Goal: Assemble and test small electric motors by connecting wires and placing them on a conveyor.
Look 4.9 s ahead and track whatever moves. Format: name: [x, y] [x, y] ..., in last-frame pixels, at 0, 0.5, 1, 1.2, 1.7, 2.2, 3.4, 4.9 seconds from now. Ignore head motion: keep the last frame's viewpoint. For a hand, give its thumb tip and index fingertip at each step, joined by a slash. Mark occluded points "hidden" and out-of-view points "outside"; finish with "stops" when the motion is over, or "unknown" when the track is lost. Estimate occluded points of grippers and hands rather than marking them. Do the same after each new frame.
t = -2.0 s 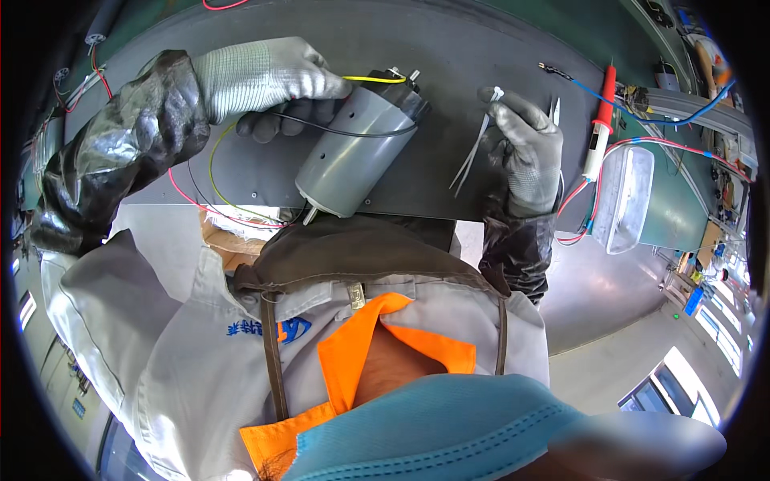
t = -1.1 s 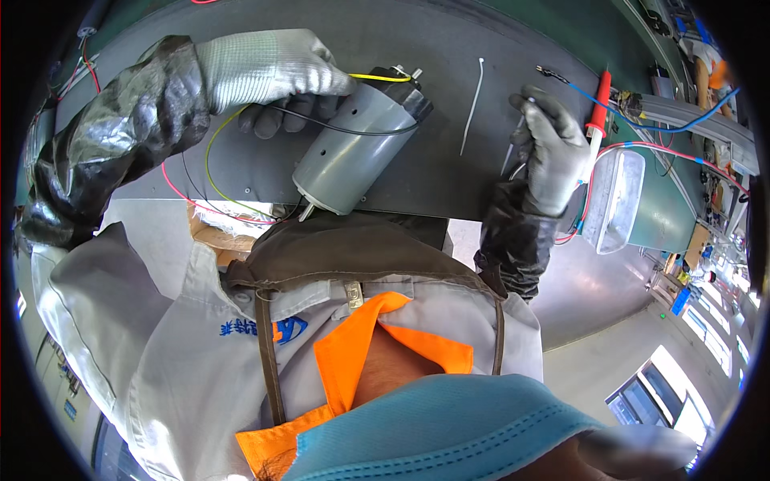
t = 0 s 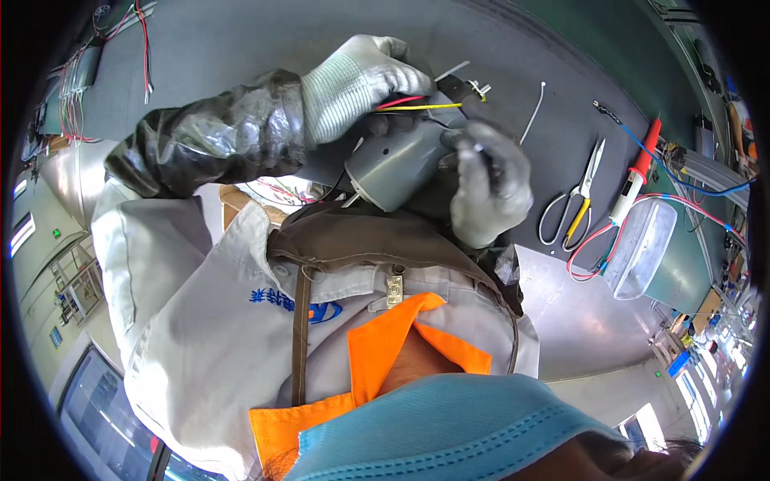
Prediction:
grey cylindrical motor with wires: [403, 156] [410, 159] [417, 168] [422, 169] [419, 171] [407, 176] [416, 163] [416, 163]
white zip tie: [450, 72] [485, 91] [489, 102] [499, 109] [509, 86] [507, 139] [510, 89] hidden
scissors with one yellow handle: [579, 196] [579, 196] [579, 196] [579, 196] [579, 196] [579, 196] [511, 168] [576, 182]
left hand: [428, 79]/[423, 87] [454, 96]/[451, 90] [474, 103]/[488, 82] [461, 102]/[483, 77] [474, 118]/[479, 105] [446, 144]/[483, 135] [488, 39]/[513, 44] [266, 131]/[291, 118]
right hand: [464, 145]/[478, 126] [515, 99]/[524, 67] [509, 107]/[509, 92] [517, 119]/[513, 110] [542, 75]/[537, 76] [529, 108]/[536, 90] [494, 209]/[527, 160] [633, 174]/[633, 149]

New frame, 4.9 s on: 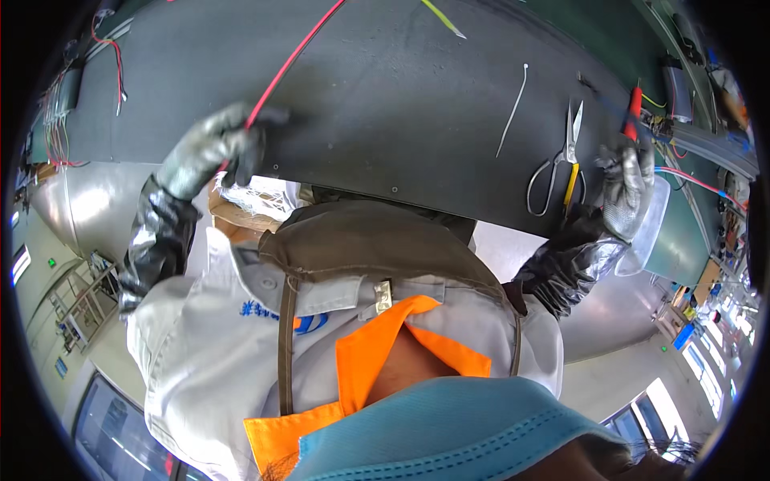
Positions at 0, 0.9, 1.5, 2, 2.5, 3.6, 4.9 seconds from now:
grey cylindrical motor with wires: hidden [677, 76] [677, 76] [677, 76] [677, 76] [677, 76] [647, 52]
red and white test probe: [633, 115] [633, 115] [633, 115] [633, 115] [618, 102] [625, 146] [625, 146]
blue test lead with clip: [638, 123] [527, 196] [519, 209] [520, 198] [550, 179] [569, 206] hidden
left hand: [250, 138]/[275, 123] [395, 38]/[418, 41] [416, 60]/[441, 66] [424, 76]/[444, 71] [432, 66]/[459, 76] [400, 63]/[416, 82] outside
right hand: [624, 147]/[621, 123] [446, 140]/[443, 96] [459, 114]/[495, 66] [460, 114]/[484, 69] [608, 140]/[625, 126] [500, 182]/[507, 128] [641, 67]/[672, 79]

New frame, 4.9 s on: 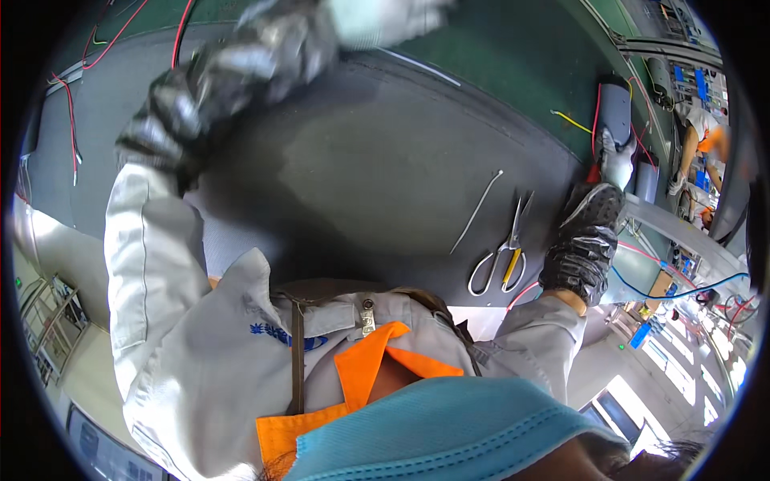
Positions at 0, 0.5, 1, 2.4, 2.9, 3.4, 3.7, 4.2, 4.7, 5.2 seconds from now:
grey cylindrical motor with wires: [615, 111] [585, 90] [347, 198] [352, 231] [348, 296] [345, 266] [358, 263] [365, 272] [381, 287] [379, 274]
white zip tie: [476, 210] [476, 210] [476, 210] [471, 211] [388, 260] [377, 148] [411, 175] [436, 188] [442, 199] [469, 166]
left hand: [420, 27]/[440, 7] [269, 198]/[291, 179] [345, 152]/[340, 143] [359, 142]/[342, 123] [356, 179]/[309, 206] [373, 148]/[352, 154] [378, 177]/[378, 159] [409, 185]/[413, 171] [400, 204]/[423, 178] [413, 214]/[424, 196]
right hand: [606, 130]/[636, 139] [593, 107]/[587, 118] [367, 229]/[408, 167] [493, 151]/[506, 153] [441, 258]/[437, 222] [390, 241]/[381, 224] [436, 195]/[440, 144] [434, 198]/[424, 160] [468, 180]/[458, 180] [507, 151]/[489, 139]

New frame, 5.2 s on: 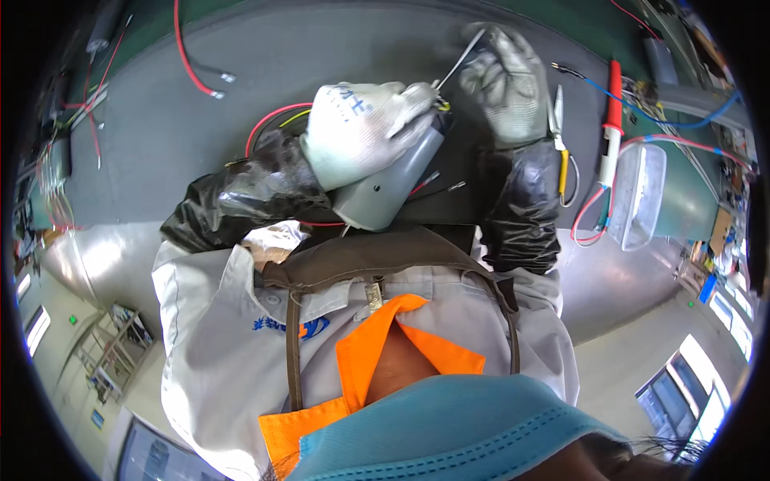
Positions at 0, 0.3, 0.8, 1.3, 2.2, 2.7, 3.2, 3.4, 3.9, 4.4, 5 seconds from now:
white zip tie: [461, 60] [446, 135] [480, 72] [458, 75] [363, 112] [314, 138] stops
scissors with one yellow handle: [561, 147] [561, 147] [553, 137] [547, 175] [566, 145] stops
red and white test probe: [612, 123] [612, 123] [612, 123] [612, 123] [612, 123] [612, 123] [612, 123] [612, 123] [612, 123] [612, 123] [523, 4]
blue test lead with clip: [618, 101] [618, 101] [618, 101] [618, 101] [618, 101] [618, 101] [540, 136] [520, 200] [528, 220] [522, 197] [523, 162]
left hand: [420, 122]/[424, 99] [387, 130]/[411, 111] [408, 130]/[419, 84] [447, 33]/[471, 53] [362, 204]/[373, 113] outside [304, 182]/[323, 178] [333, 133]/[359, 135] [391, 83]/[414, 90] [392, 107]/[418, 93] [339, 83]/[368, 76]
right hand: [492, 36]/[472, 32] [477, 104]/[458, 108] [536, 128]/[551, 108] [533, 220]/[550, 185] [452, 173]/[449, 167] [472, 30]/[465, 24] [510, 143]/[500, 127] [437, 191]/[422, 170] [463, 160]/[472, 114] [452, 144]/[461, 95] [549, 55]/[556, 32]

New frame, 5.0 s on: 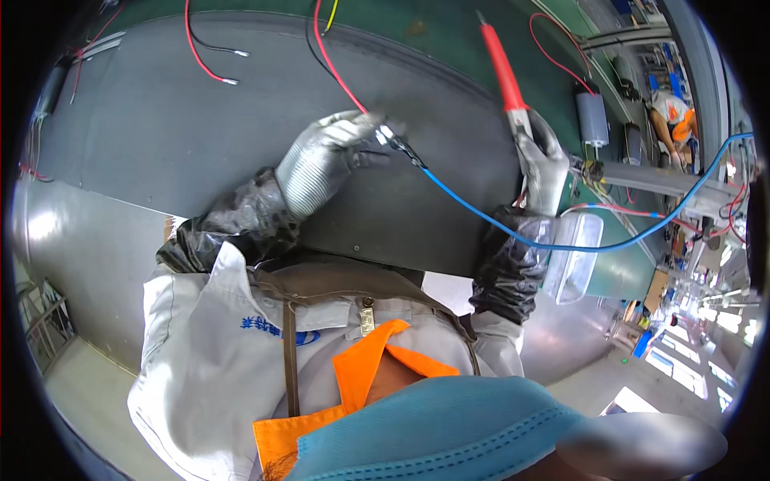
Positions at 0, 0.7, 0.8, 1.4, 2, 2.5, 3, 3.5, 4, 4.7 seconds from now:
grey cylindrical motor with wires: [591, 117] [591, 117] [591, 117] [591, 117] [588, 110] [566, 92] [405, 172] [375, 171] [364, 167] [401, 192]
red and white test probe: [509, 87] [515, 94] [545, 160] [552, 162] [543, 173] stops
blue test lead with clip: [484, 216] [467, 218] [469, 215] [595, 185] stops
left hand: [354, 117]/[377, 118] [354, 128]/[379, 122] [359, 112]/[384, 124] [218, 59]/[213, 40] [214, 280]/[222, 238] [473, 79]/[490, 68] [381, 131]/[391, 85] [336, 95]/[337, 99] [328, 91]/[301, 114] [365, 130]/[323, 132]
right hand: [519, 133]/[529, 114] [531, 122]/[535, 113] [543, 204]/[553, 185] [536, 199]/[536, 188] [582, 129]/[608, 128] [549, 95]/[572, 95] [395, 213]/[412, 162] [191, 264]/[192, 254] [594, 232]/[592, 226] [598, 226]/[600, 223]

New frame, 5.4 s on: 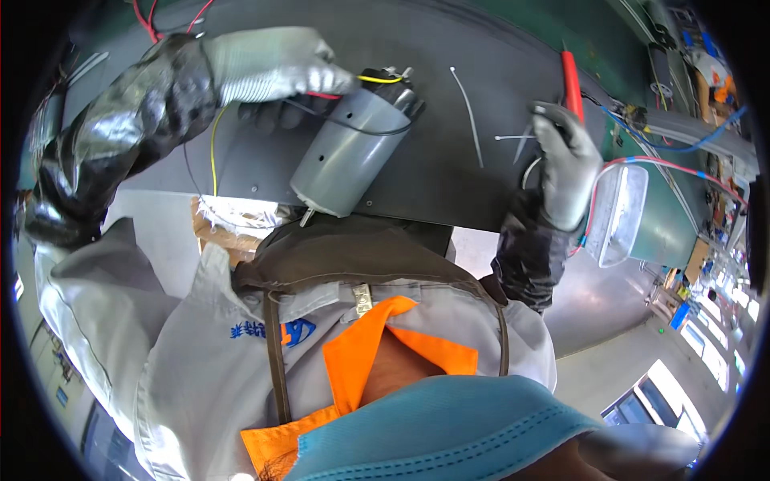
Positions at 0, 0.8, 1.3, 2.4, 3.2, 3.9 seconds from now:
grey cylindrical motor with wires: [353, 147] [344, 153] [349, 160] [370, 167] [355, 189] [365, 163]
scissors with one yellow handle: [529, 172] [529, 172] [529, 172] [529, 172] [529, 172] [521, 207]
white zip tie: [522, 144] [357, 64] [404, 79] [439, 79] [431, 105] [455, 76]
white zip tie: [516, 137] [538, 134] stops
left hand: [349, 86]/[313, 99] [347, 79]/[348, 87] [376, 87]/[375, 84] [399, 101]/[403, 93] [371, 144]/[408, 123] [466, 66]/[467, 81]
right hand: [541, 123]/[541, 109] [377, 145]/[372, 121] [425, 91]/[436, 47] [469, 57]/[467, 63] [443, 33]/[428, 36] [506, 245]/[538, 220]

